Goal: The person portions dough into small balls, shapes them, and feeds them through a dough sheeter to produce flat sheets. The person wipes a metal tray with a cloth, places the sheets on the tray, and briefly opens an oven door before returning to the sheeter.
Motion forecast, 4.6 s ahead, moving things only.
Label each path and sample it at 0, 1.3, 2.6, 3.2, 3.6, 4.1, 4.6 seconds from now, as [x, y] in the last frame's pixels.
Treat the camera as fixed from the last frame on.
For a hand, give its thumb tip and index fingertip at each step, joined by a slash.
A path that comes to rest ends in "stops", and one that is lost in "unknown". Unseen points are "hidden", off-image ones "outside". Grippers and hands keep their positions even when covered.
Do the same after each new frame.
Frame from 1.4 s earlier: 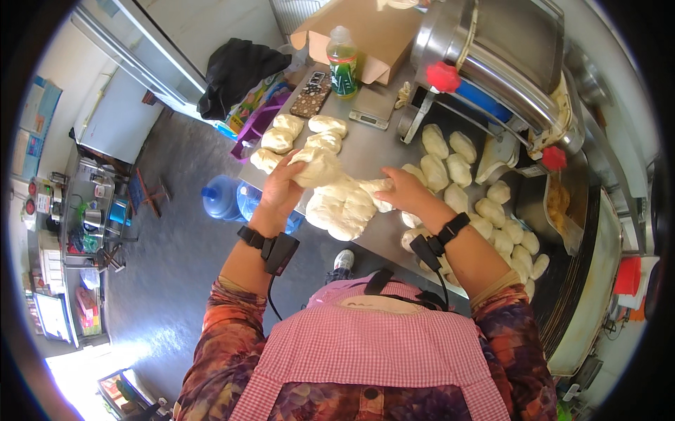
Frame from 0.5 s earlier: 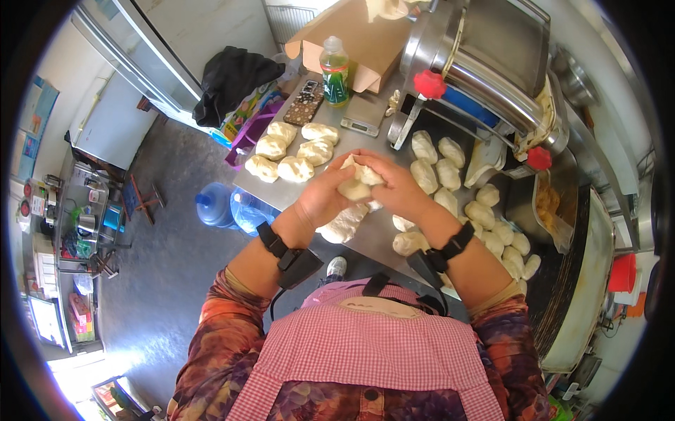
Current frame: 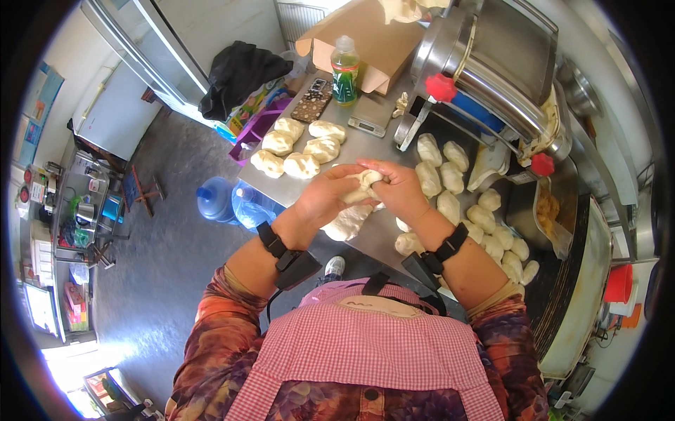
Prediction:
oval dough piece: [362, 185] [294, 182] stops
oblong dough piece: hidden [359, 198] [392, 187] [418, 204] [466, 202] stops
oval dough piece: hidden hidden hidden hidden hidden [357, 198] [377, 216]
lump of dough: [346, 222] [339, 204] [345, 210] [345, 210] [345, 210] [340, 215] [344, 210]
left hand: [356, 180]/[369, 167] [346, 219]/[358, 205] [388, 190]/[404, 172] [383, 191]/[398, 178] [346, 186]/[341, 173] [341, 205]/[346, 190] [344, 195]/[358, 175]
right hand: [368, 185]/[359, 162] [379, 206]/[366, 174] [405, 189]/[403, 165] [424, 213]/[424, 192] [462, 210]/[464, 194] [357, 213]/[360, 179] [378, 225]/[378, 210]

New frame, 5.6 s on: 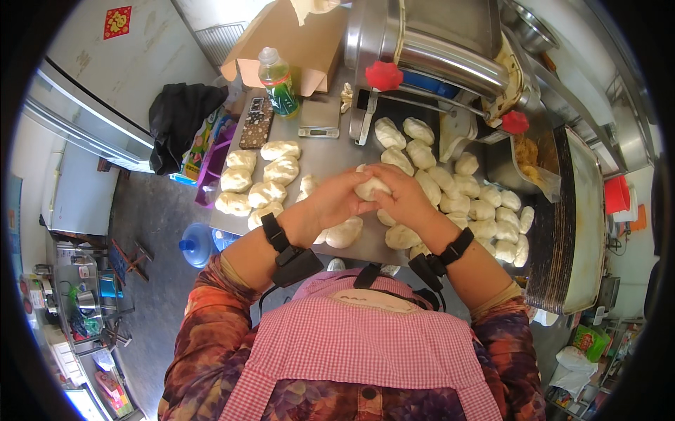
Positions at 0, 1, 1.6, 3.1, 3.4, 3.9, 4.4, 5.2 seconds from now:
oval dough piece: [371, 187] [346, 159] stops
oval dough piece: hidden hidden [342, 202] [355, 178] [319, 161] stops
oval dough piece: hidden hidden hidden [324, 217] [324, 217] [334, 206] [348, 194] [313, 193]
left hand: [367, 169]/[378, 169] [322, 180]/[327, 164] [337, 223]/[341, 179] [342, 182]/[356, 163] [317, 207]/[329, 181] [332, 210]/[328, 188] [337, 194]/[352, 175] [302, 217]/[316, 204]
right hand: [375, 195]/[367, 167] [404, 185]/[399, 164] [343, 220]/[335, 193] [375, 189]/[367, 162] [397, 186]/[389, 168] [351, 232]/[345, 186] [352, 196]/[349, 168] [385, 184]/[380, 156]

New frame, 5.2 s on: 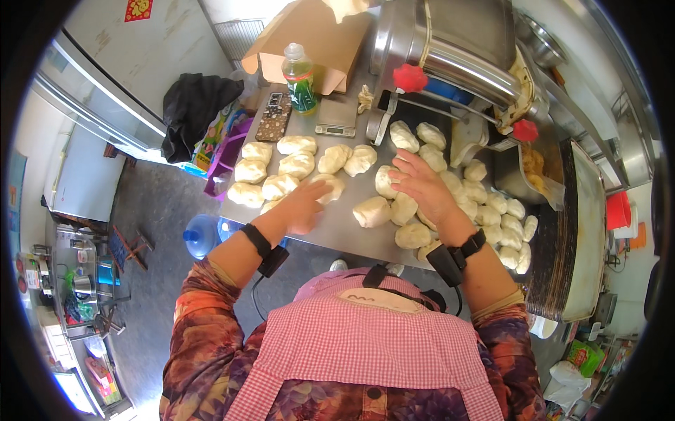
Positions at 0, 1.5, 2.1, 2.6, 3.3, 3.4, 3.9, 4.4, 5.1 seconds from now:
oblong dough piece: [452, 183] [452, 183] [452, 183] [452, 183] [435, 198] [438, 202] [456, 229] [371, 220] [367, 223]
lump of dough: [372, 212] [376, 199] [361, 203] [357, 205] stops
left hand: [315, 212]/[329, 199] [373, 200]/[378, 185] [327, 156]/[334, 139] [343, 216]/[362, 191] [410, 176]/[414, 166] [446, 184]/[450, 179] [467, 223]/[468, 212] [363, 248]/[377, 228] outside
right hand: [400, 183]/[396, 156] [387, 211]/[380, 185] [419, 198]/[416, 179] [457, 194]/[464, 176] [461, 191]/[448, 181] [465, 193]/[450, 183] [475, 232]/[468, 213] [480, 220]/[471, 204] [528, 201]/[524, 178]

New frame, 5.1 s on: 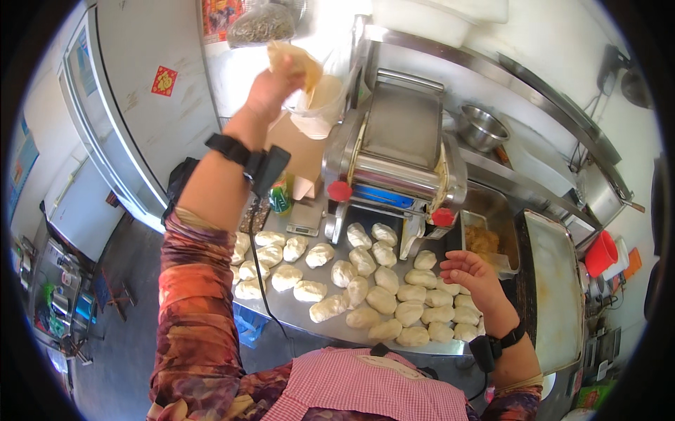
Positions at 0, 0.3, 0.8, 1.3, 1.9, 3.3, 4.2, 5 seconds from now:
beige paper towel sheet: [295, 65] [328, 18] [443, 146] [434, 247] [436, 239] [551, 262] [543, 251] [529, 221]
beige paper roll in plastic wrap: [319, 105] [331, 89] [327, 115] [317, 110] [339, 105] hidden hidden hidden
left hand: [287, 57]/[299, 68] outside [430, 181]/[436, 98] [290, 97]/[292, 100] [404, 228]/[401, 227] [388, 286]/[387, 287] [345, 299]/[345, 299] [330, 324]/[330, 325]
right hand: [453, 275]/[449, 256] [470, 260]/[467, 239] [479, 157]/[465, 132] [475, 178]/[456, 191] [475, 227]/[455, 210] [535, 270]/[537, 267] [542, 263]/[547, 253] [525, 232]/[514, 237]

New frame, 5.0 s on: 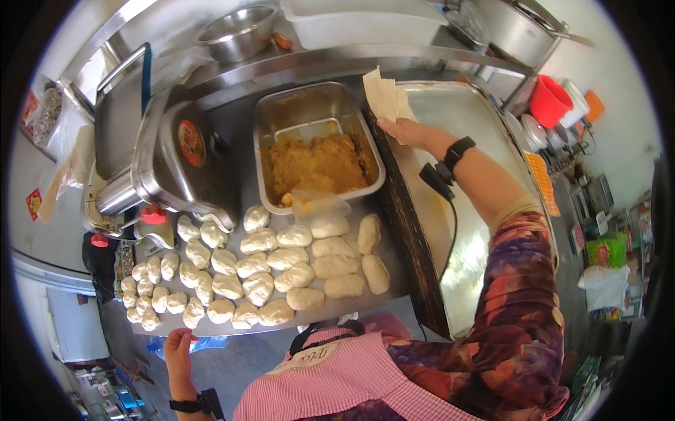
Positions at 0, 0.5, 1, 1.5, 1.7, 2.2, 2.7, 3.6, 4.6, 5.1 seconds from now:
beige paper towel sheet: [386, 100] [452, 268] [498, 292] [542, 225] [525, 200] [513, 198] [502, 251] [445, 342] [527, 179] hidden
left hand: [187, 334]/[190, 334] [209, 298]/[212, 297] [237, 313]/[240, 311] [300, 351]/[302, 347] [294, 360]/[295, 356] [299, 356]/[301, 353] [363, 372]/[364, 367] [369, 383]/[368, 379] [395, 385]/[396, 381] outside/[391, 418]
right hand: [377, 120]/[378, 129] [448, 303]/[431, 276] [507, 311]/[508, 309] [545, 245]/[540, 232] [526, 213]/[525, 200] [521, 205]/[516, 193] [511, 268]/[495, 258] [449, 333]/[437, 331] [532, 178]/[529, 174] [558, 162]/[553, 151]

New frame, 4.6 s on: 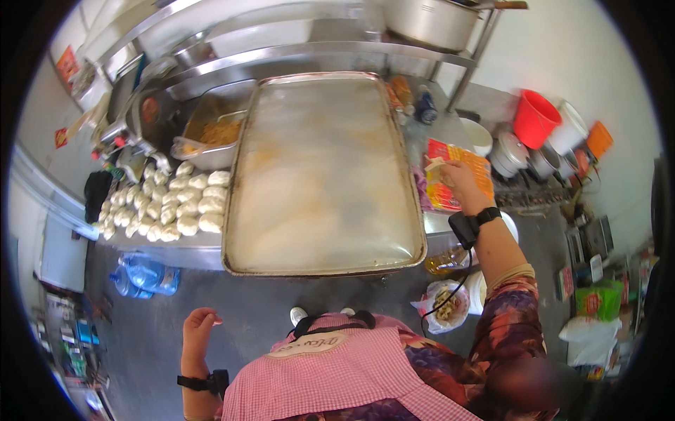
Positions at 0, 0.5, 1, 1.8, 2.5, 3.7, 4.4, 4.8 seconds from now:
left hand: [210, 316]/[214, 313] [209, 363]/[210, 359] outside outside outside outside outside outside
right hand: [442, 167]/[441, 164] [464, 140]/[461, 130] [200, 253]/[209, 269] outside unknown

